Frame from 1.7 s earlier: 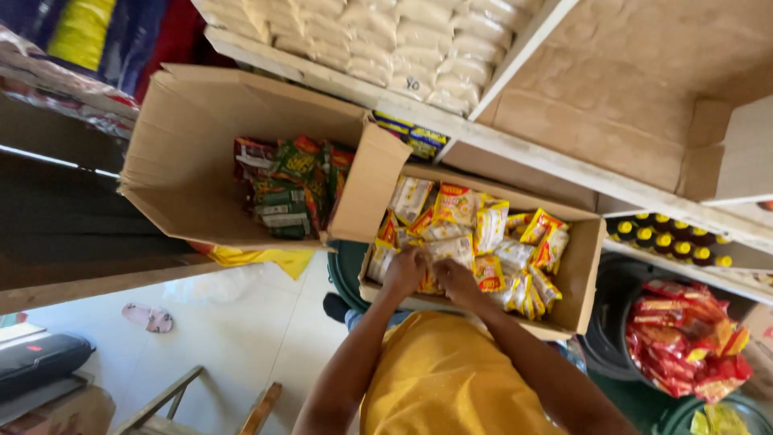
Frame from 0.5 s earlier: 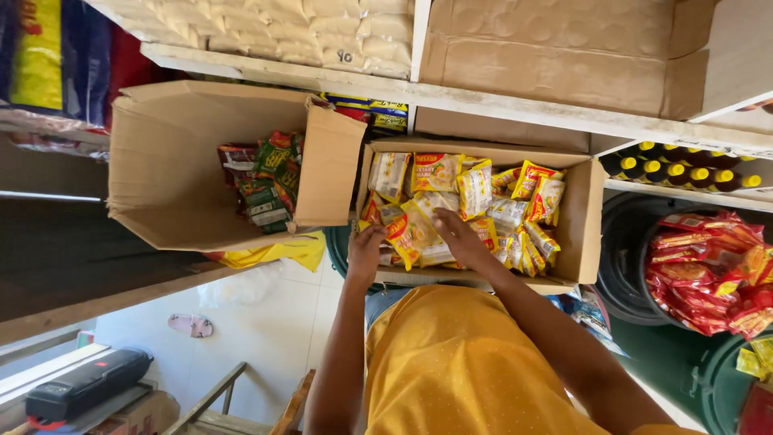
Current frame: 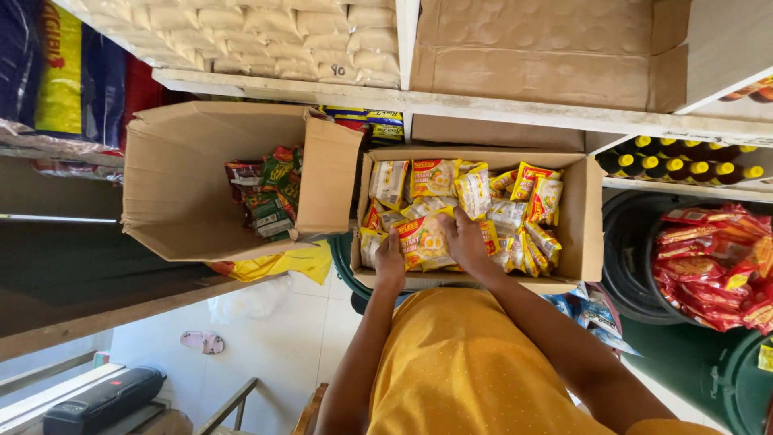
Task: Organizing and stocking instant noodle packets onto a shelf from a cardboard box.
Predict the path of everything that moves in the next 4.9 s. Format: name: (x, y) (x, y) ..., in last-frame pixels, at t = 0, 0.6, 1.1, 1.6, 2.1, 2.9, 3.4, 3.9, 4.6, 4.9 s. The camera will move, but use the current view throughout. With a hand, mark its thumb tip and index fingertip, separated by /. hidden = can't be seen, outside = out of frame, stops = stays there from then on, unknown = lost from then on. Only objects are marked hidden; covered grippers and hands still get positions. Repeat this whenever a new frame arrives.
yellow instant noodle packet: (424, 239) (420, 240) (423, 239) (420, 244) (426, 240) (437, 223) (530, 178) (731, 105) outside hidden
left hand: (392, 231)/(405, 234) (385, 226)/(392, 233) (385, 224)/(399, 240) (383, 223)/(397, 224) (404, 227)/(414, 219) (423, 239)/(418, 221) (489, 198)/(488, 168) (630, 136)/(634, 98) outside outside
right hand: (440, 217)/(451, 226) (446, 211)/(449, 225) (449, 212)/(452, 228) (445, 213)/(449, 230) (453, 209)/(440, 217) (453, 233)/(448, 218) (539, 193)/(534, 176) (697, 133)/(699, 102) outside outside

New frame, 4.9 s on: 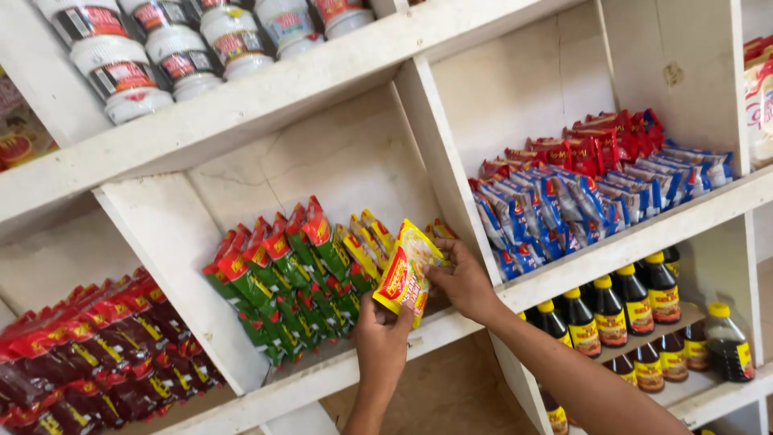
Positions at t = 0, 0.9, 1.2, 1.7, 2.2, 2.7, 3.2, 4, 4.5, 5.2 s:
yellow instant noodle packet: (408, 272) (391, 221) (392, 228) (392, 226) (386, 227) (383, 232) (383, 231) (376, 252) (376, 252) hidden
left hand: (411, 303)/(397, 293) (409, 251)/(394, 228) (409, 260)/(396, 238) (400, 262)/(392, 242) (405, 266)/(392, 241) (408, 271)/(393, 242) (402, 270)/(388, 243) unknown
right hand: (425, 267)/(432, 245) (404, 219)/(403, 220) (408, 227)/(405, 225) (402, 237)/(410, 239) (397, 238)/(406, 238) (390, 238)/(390, 228) (390, 237)/(402, 244) (459, 346)/(446, 346) unknown

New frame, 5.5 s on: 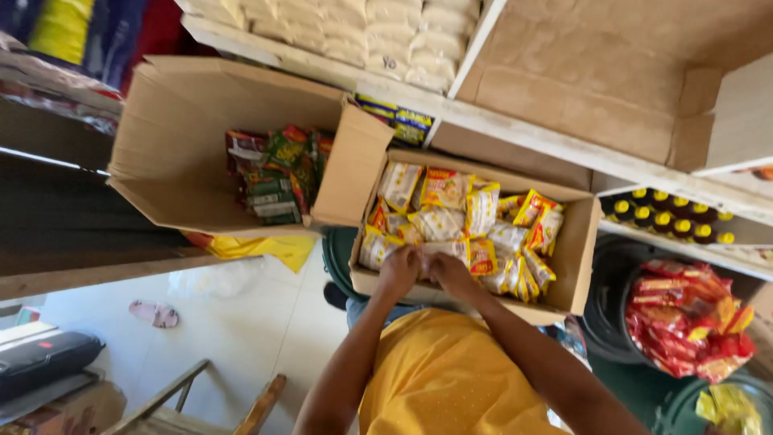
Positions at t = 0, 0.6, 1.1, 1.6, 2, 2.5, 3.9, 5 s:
yellow instant noodle packet: (442, 255) (442, 265) (444, 264) (432, 256) (434, 252) (437, 254) (447, 249) (512, 219)
left hand: (417, 254)/(416, 250) (440, 259)/(431, 244) (437, 247)/(437, 254) (414, 236)/(410, 245) (408, 232)/(412, 233) (408, 230)/(417, 242) (422, 233)/(424, 240) (498, 233)/(498, 215)
right hand: (429, 265)/(429, 268) (450, 250)/(449, 247) (442, 259)/(442, 248) (455, 241)/(444, 249) (461, 235)/(467, 254) (469, 231)/(460, 246) (487, 224)/(485, 234) (542, 236)/(537, 216)

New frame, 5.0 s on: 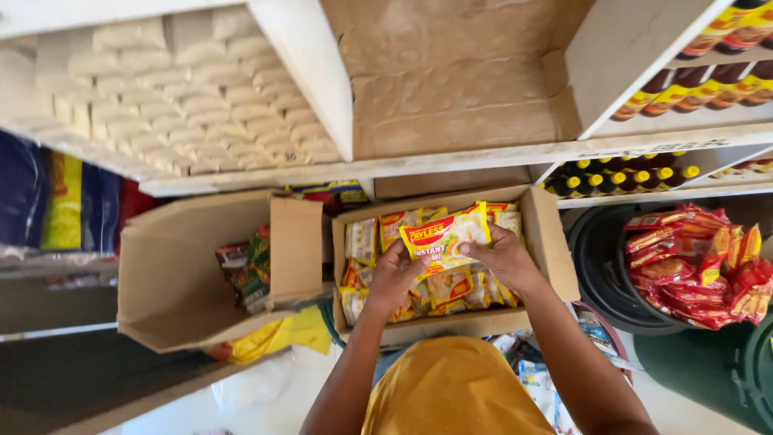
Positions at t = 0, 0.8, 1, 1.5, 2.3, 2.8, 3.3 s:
yellow instant noodle packet: (446, 240) (545, 162) (573, 125) outside outside outside outside
left hand: (427, 258)/(426, 242) (515, 180)/(515, 158) (539, 150)/(539, 124) outside outside outside outside
right hand: (463, 247)/(457, 231) (568, 176)/(564, 150) (600, 139)/(597, 109) outside outside outside outside

